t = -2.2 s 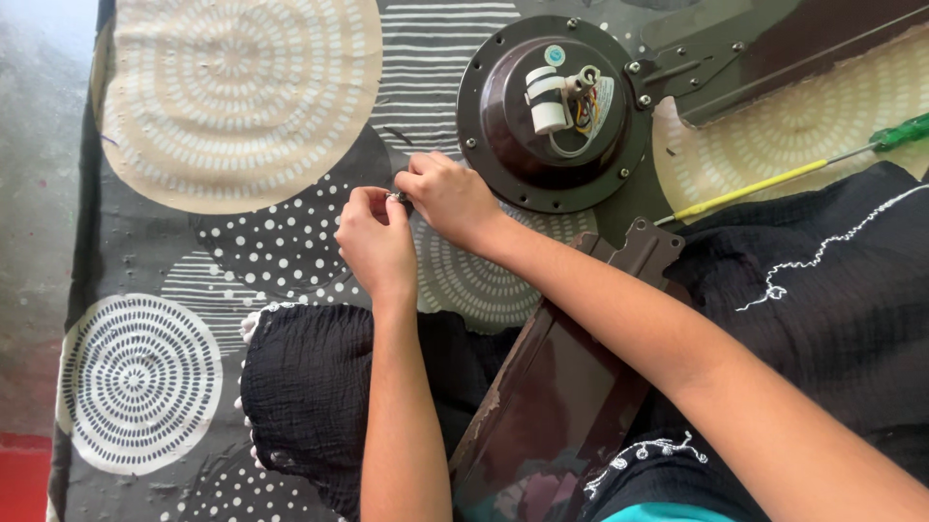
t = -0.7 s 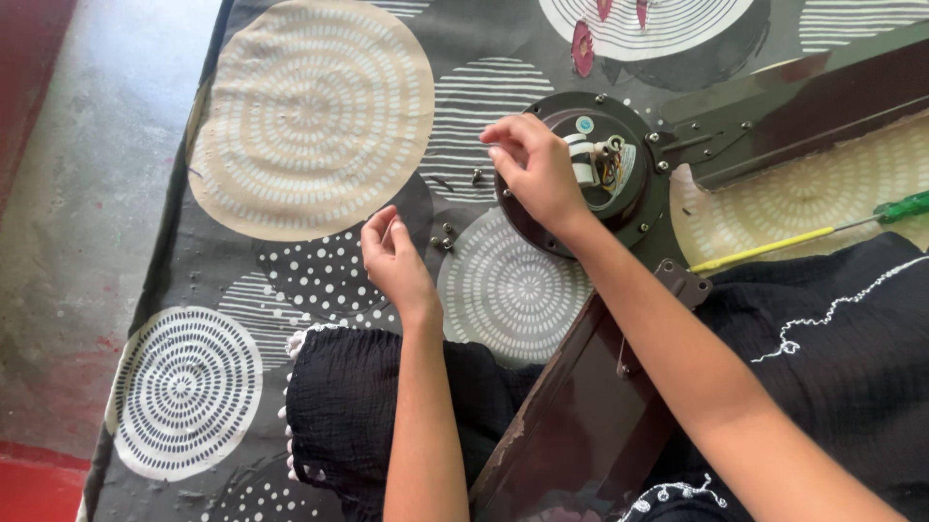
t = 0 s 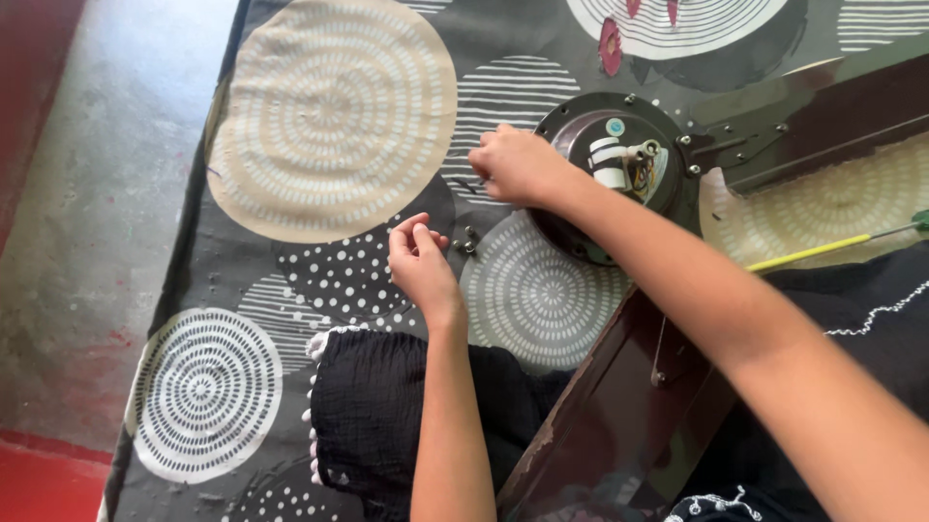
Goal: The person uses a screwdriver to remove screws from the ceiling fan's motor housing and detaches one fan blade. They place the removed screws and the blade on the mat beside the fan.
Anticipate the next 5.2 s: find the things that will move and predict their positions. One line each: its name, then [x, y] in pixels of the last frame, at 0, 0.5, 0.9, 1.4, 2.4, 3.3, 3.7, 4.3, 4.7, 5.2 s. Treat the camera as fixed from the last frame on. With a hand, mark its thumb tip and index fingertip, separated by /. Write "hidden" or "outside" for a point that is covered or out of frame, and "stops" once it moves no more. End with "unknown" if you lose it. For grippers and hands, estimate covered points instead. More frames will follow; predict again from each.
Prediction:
bunch of small metal screws: [466, 242] [466, 242] [473, 225] [476, 226] [476, 225] [472, 227] stops
left hand: [420, 224]/[427, 217] [480, 254]/[465, 233] [471, 250]/[455, 232] [467, 237]/[461, 226] [473, 239]/[461, 229] [467, 239]/[458, 224] stops
right hand: [492, 181]/[488, 177] [491, 192]/[488, 181] [485, 219]/[485, 217] [486, 222]/[487, 221] [487, 220]/[487, 221] [483, 227]/[485, 224] [483, 225]/[481, 224] [484, 229]/[483, 224] [484, 230]/[480, 225] [484, 228]/[475, 224]

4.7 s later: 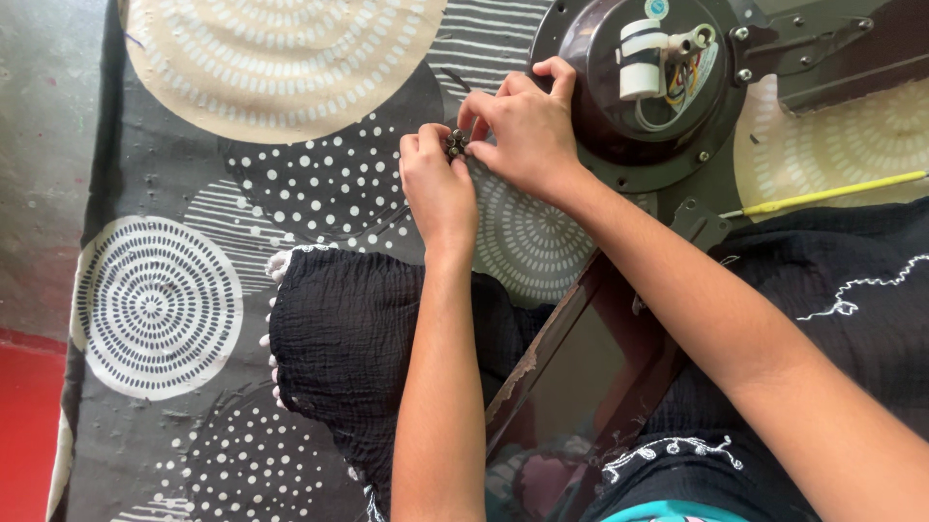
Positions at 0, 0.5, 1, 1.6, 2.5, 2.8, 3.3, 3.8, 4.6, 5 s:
bunch of small metal screws: [456, 144] [456, 143] [455, 141] [453, 139] [451, 167] [444, 161] [431, 150] [442, 167] [467, 166] [476, 164]
left hand: [458, 157]/[444, 134] [450, 154]/[445, 136] [453, 154]/[446, 136] [456, 154]/[440, 133] [452, 172]/[449, 156] [487, 163]/[475, 139] [400, 148]/[431, 120] [409, 140]/[441, 108] [445, 143]/[471, 113] [466, 121]/[484, 101]
right hand: [474, 144]/[470, 137] [475, 141]/[464, 135] [473, 141]/[465, 133] [475, 145]/[461, 130] [464, 170]/[459, 156] [471, 112]/[455, 134] [451, 149]/[426, 110] [489, 127]/[459, 86] [475, 156]/[477, 141] [503, 140]/[504, 126]

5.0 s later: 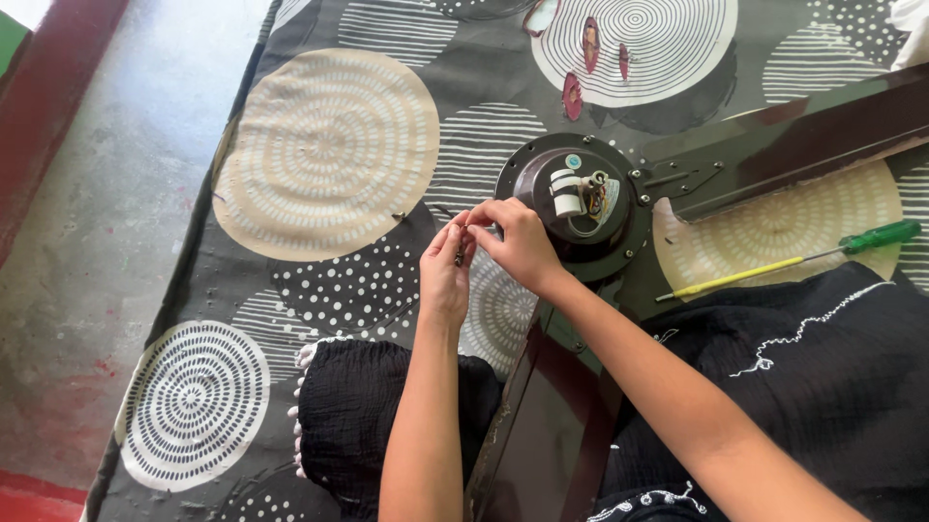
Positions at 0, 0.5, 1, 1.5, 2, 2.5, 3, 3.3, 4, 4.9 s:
bunch of small metal screws: [460, 254] [460, 250] [458, 249] [453, 251] [439, 249] [429, 235] [434, 230] [434, 233] [432, 235] [421, 221]
left hand: [452, 227]/[463, 215] [444, 229]/[454, 224] [436, 231]/[449, 227] [430, 237]/[440, 231] [416, 239]/[424, 232] [393, 239]/[404, 230] [402, 229]/[414, 219] [403, 224]/[416, 212] [415, 204]/[424, 199] [392, 200]/[400, 202]
right hand: [471, 229]/[471, 223] [470, 242]/[469, 235] [476, 235]/[475, 229] [466, 248]/[467, 238] [460, 235]/[464, 231] [445, 223]/[437, 216] [446, 235]/[434, 218] [446, 241]/[436, 229] [438, 242]/[432, 232] [427, 238]/[415, 226]

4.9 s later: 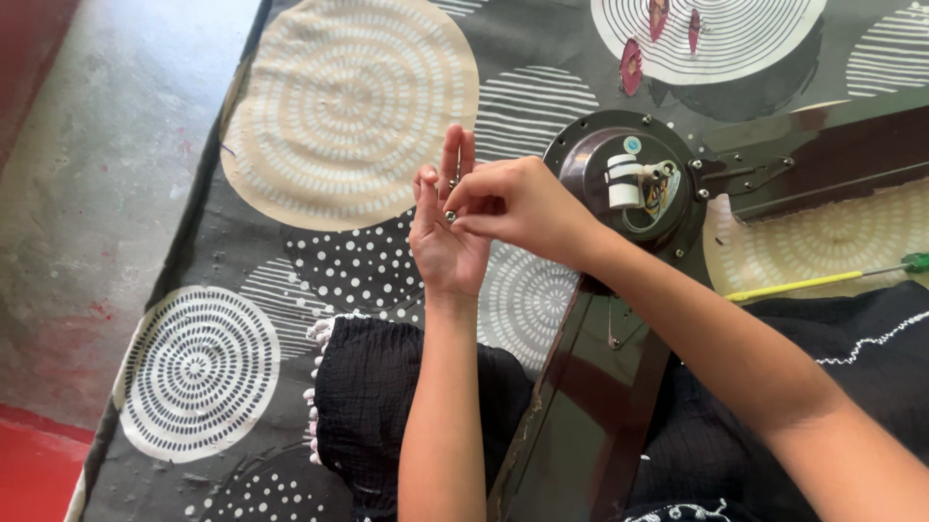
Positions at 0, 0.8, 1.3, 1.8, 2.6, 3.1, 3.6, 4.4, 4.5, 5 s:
bunch of small metal screws: [453, 203] [460, 223] [457, 216] [457, 222] [463, 223] [459, 226] [463, 226] [458, 222] [455, 220] [510, 152]
left hand: [422, 176]/[432, 180] [423, 180]/[436, 181] [422, 183]/[436, 179] [426, 179]/[444, 179] [439, 181]/[449, 185] [415, 188]/[440, 173] [376, 196]/[444, 136] [361, 203]/[431, 124] [362, 202]/[434, 124] [344, 217]/[405, 137]
right hand: [460, 226]/[448, 210] [467, 210]/[450, 190] [471, 193]/[456, 174] [468, 211]/[465, 196] [466, 196]/[464, 181] [487, 198]/[483, 182] [470, 228]/[466, 210] [459, 223]/[446, 201] [449, 221]/[443, 207] [520, 127]/[505, 134]

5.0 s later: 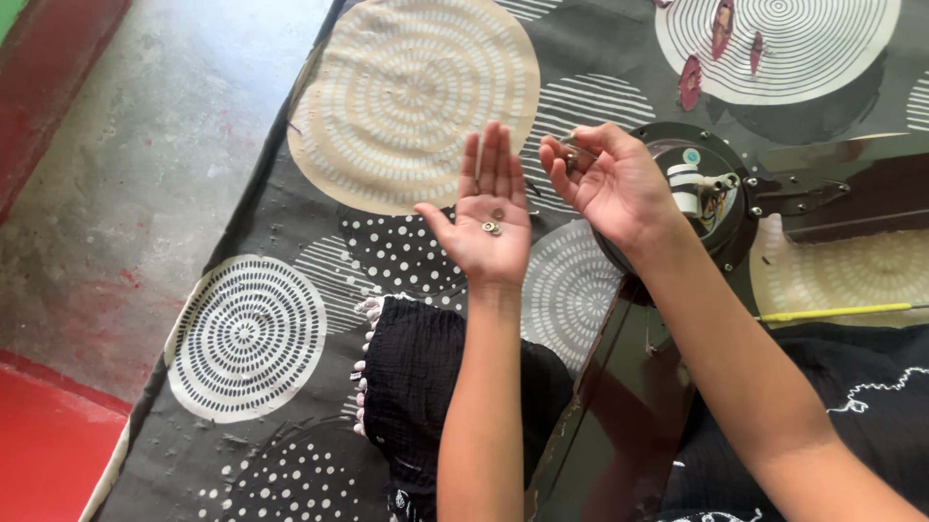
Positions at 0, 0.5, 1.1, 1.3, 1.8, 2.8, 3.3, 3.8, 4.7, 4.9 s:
dark brown fan blade: [617, 428] [617, 428] [617, 428] [617, 428] [617, 428] [617, 428] [686, 388] outside outside outside
bunch of small metal screws: [569, 158] [537, 206] [542, 218] stops
small metal washers: [492, 225] [469, 226] [457, 221] hidden hidden hidden hidden hidden hidden hidden
left hand: [406, 203]/[475, 133] [391, 208]/[443, 147] [386, 190]/[444, 137] [391, 197]/[436, 152] [400, 197]/[433, 169] [539, 350]/[496, 338] [589, 390]/[537, 365] outside [737, 201]/[709, 161] [727, 190]/[706, 169]
right hand: [586, 133]/[571, 139] [544, 204]/[530, 196] [471, 234]/[450, 206] [468, 239]/[453, 226] [465, 221]/[462, 216] [571, 273]/[548, 257] [810, 427]/[786, 414] [796, 482]/[803, 384] outside outside

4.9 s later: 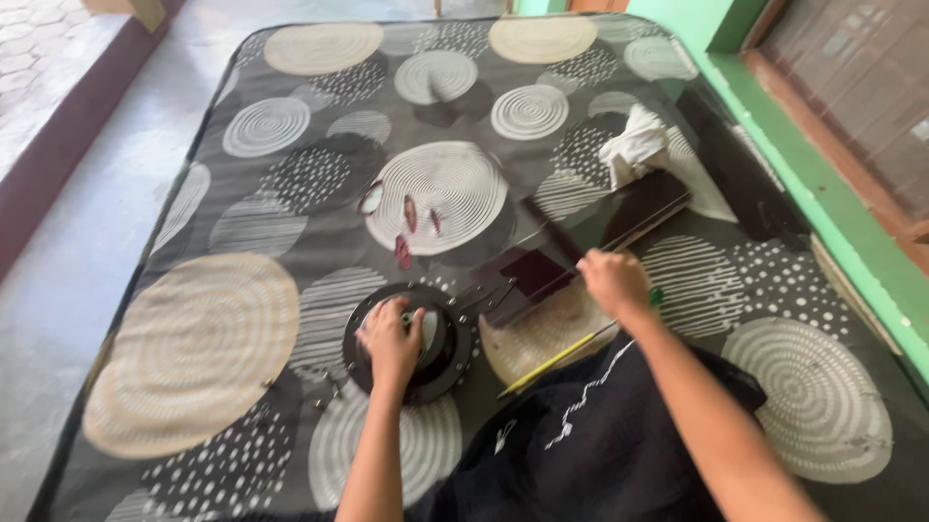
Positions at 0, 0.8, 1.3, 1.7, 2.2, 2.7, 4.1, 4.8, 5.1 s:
dark brown fan blade: [511, 191] [509, 222] [518, 237] [521, 227] [593, 148] [614, 168] [778, 74] [752, 148] [752, 148]
left hand: [422, 313]/[406, 304] [416, 307]/[400, 309] [413, 309]/[396, 313] [409, 308]/[394, 313] [407, 308]/[391, 313] [407, 307]/[392, 314] [401, 318]/[388, 324] [438, 305]/[421, 310] [434, 310]/[422, 300]
right hand: [579, 258]/[592, 266] [588, 284]/[596, 263] [649, 284]/[651, 286] [665, 266]/[659, 263] [762, 250]/[754, 240] [770, 219]/[746, 210] [908, 176]/[905, 169] [657, 232]/[654, 238] [529, 301]/[527, 304]

